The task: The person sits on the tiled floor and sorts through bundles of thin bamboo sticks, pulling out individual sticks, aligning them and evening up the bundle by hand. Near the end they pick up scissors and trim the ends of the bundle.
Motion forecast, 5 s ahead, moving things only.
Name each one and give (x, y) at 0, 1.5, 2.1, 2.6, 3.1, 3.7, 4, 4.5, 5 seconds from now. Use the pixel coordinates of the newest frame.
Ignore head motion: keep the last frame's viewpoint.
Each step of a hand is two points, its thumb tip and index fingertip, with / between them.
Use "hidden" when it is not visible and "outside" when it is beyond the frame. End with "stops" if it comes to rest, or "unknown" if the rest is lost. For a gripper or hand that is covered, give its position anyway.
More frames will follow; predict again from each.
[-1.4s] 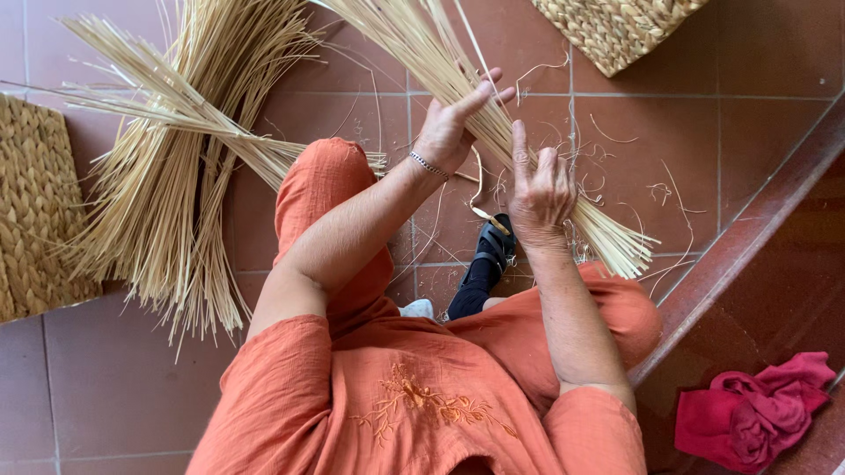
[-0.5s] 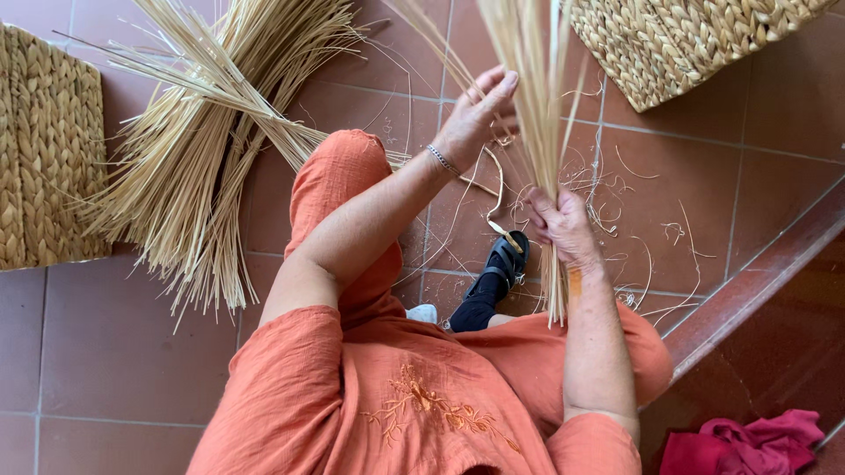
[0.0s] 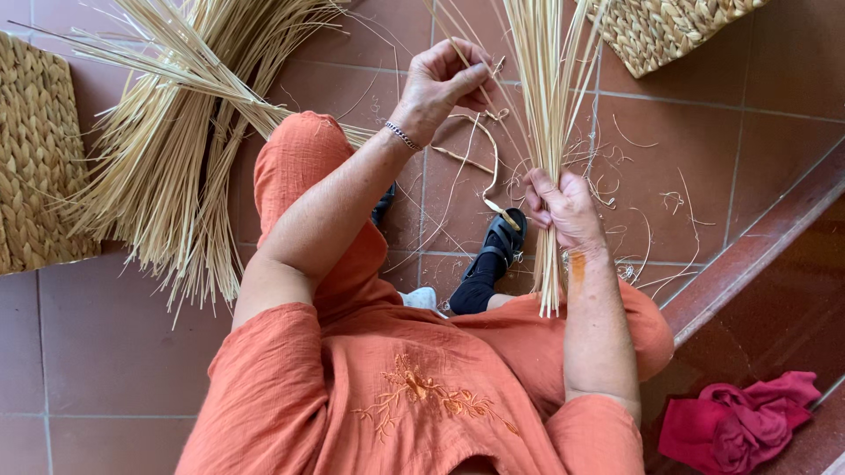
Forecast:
bundle of thin bamboo sticks: (548, 99) (553, 105) (600, 121) (604, 111) (601, 108) (622, 93) (628, 88) (626, 91) (587, 91)
left hand: (483, 66)/(486, 62) (526, 113)/(523, 115) (489, 280)/(493, 279) (476, 57)/(468, 59) outside/(425, 4) outside outside outside outside
right hand: (537, 174)/(529, 183) (538, 176)/(537, 184) (574, 165)/(565, 166) (571, 175)/(568, 173) (571, 183)/(575, 178) (589, 181)/(592, 177) (596, 187)/(596, 180) (603, 198)/(607, 191) (584, 203)/(585, 196)

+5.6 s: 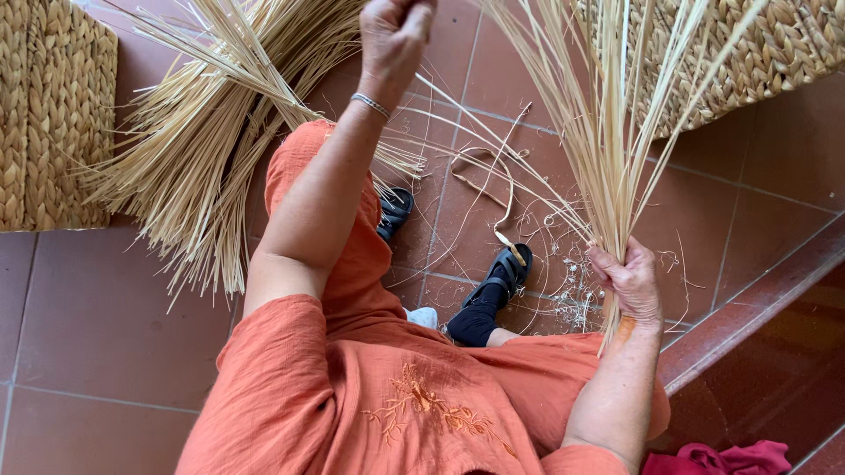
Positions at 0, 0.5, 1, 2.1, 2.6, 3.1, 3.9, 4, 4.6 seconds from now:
bundle of thin bamboo sticks: (610, 152) (630, 163) (589, 149) (564, 147) (561, 151) (567, 149) (581, 155) (595, 155) (571, 153)
left hand: outside/(441, 7) outside/(352, 9) (515, 22)/(519, 7) (511, 14)/(513, 19) (494, 19)/(483, 32) (519, 73)/(507, 76) (475, 40)/(459, 53) (487, 48)/(474, 58) (466, 32)/(465, 29)
right hand: (590, 249)/(594, 244) (600, 252)/(602, 245) (586, 241)/(591, 235) (570, 239)/(574, 230) (569, 238)/(571, 226) (560, 233)/(564, 224) (576, 226)/(564, 223) (581, 221)/(570, 223) (557, 223)/(557, 227)

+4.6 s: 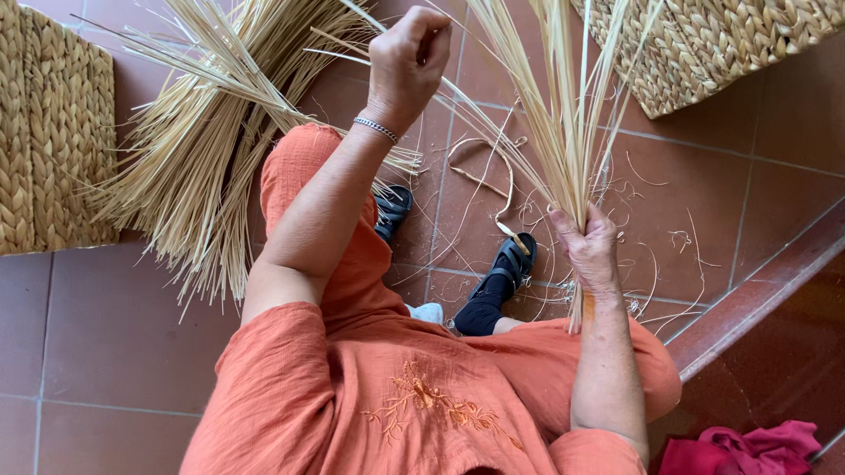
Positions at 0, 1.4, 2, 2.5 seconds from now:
bundle of thin bamboo sticks: (565, 139) (583, 137) (624, 140) (632, 136)
left hand: (442, 26)/(440, 24) (442, 59)/(441, 58) (459, 78)/(467, 67) (407, 24)/(403, 13)
right hand: (555, 211)/(556, 216) (573, 204)/(575, 207) (597, 207)/(598, 212) (601, 196)/(588, 204)

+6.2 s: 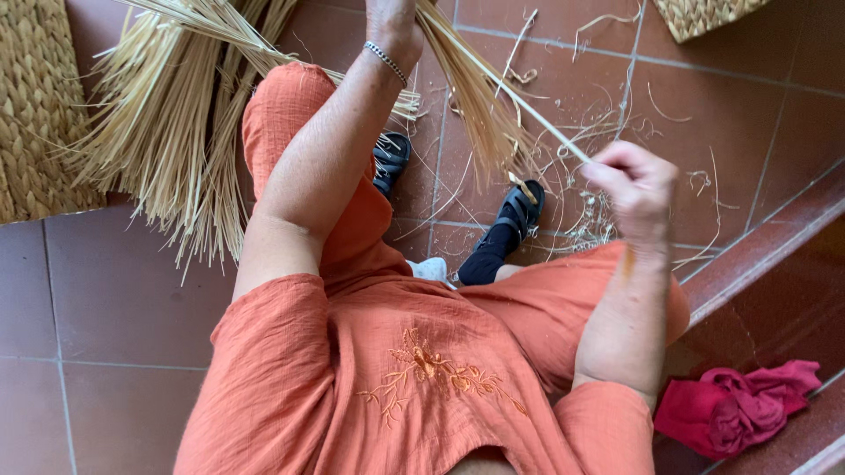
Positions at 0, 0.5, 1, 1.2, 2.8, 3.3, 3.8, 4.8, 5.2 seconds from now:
bundle of thin bamboo sticks: hidden hidden (311, 13) (325, 17) (415, 51) outside (355, 0) (531, 59) (539, 58)
single thin bamboo stick: (518, 99) (639, 74) (656, 48) (607, 23) hidden hidden hidden hidden hidden
right hand: (591, 169)/(590, 173) (736, 198)/(742, 195) (699, 149)/(701, 151) (658, 116)/(659, 121) (476, 134)/(540, 64) (461, 118)/(463, 119) (474, 137)/(475, 114) (597, 11)/outside (608, 14)/outside

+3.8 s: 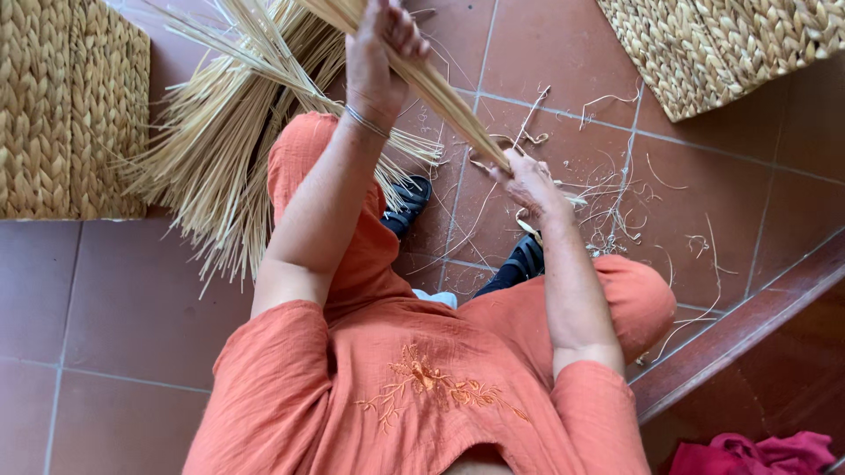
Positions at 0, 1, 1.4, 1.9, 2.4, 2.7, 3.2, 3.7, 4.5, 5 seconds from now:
bundle of thin bamboo sticks: (403, 59) (542, 112) (548, 112) (547, 108) (554, 95) (545, 93) (537, 106) (521, 106) (515, 106) (547, 108)
left hand: outside/(394, 24) (566, 120)/(583, 57) (573, 100)/(592, 52) (536, 68)/(577, 47) (551, 72)/(572, 69) (541, 70)/(566, 68) (543, 80)/(558, 79) (529, 85)/(554, 88) (522, 88)/(534, 72) (509, 67)/(583, 66)
right hand: (490, 179)/(493, 160) (596, 78)/(579, 30) (604, 81)/(592, 33) (615, 80)/(610, 39) (610, 69)/(607, 26) (599, 69)/(596, 28) (585, 67)/(590, 36) (566, 75)/(566, 39) (561, 72)/(576, 33) (632, 73)/(625, 52)

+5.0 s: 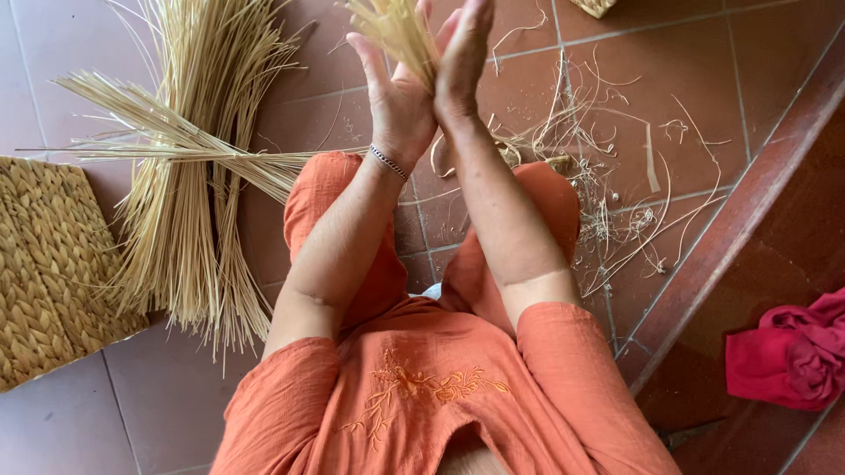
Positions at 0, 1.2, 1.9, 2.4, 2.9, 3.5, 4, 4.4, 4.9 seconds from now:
bundle of thin bamboo sticks: (422, 63) (454, 104) (342, 91) (258, 81) (263, 89) (399, 97) (484, 128) (454, 142) (403, 164)
curled bamboo tie strip: hidden (449, 159) (449, 159) (462, 133) (536, 134) (636, 164) stops
pile of curly bamboo shavings: (594, 172) (594, 172) (594, 172) (594, 172) (604, 190) (635, 213) stops
left hand: (356, 42)/(433, 4) (447, 81)/(440, 97) unknown
right hand: outside (435, 117)/(440, 114) (563, 128)/(554, 142) (481, 144)/(476, 131) (540, 179)/(547, 174) (484, 140)/(500, 88) (462, 165)/(489, 119) (505, 124)/(533, 100) (500, 148)/(507, 106)

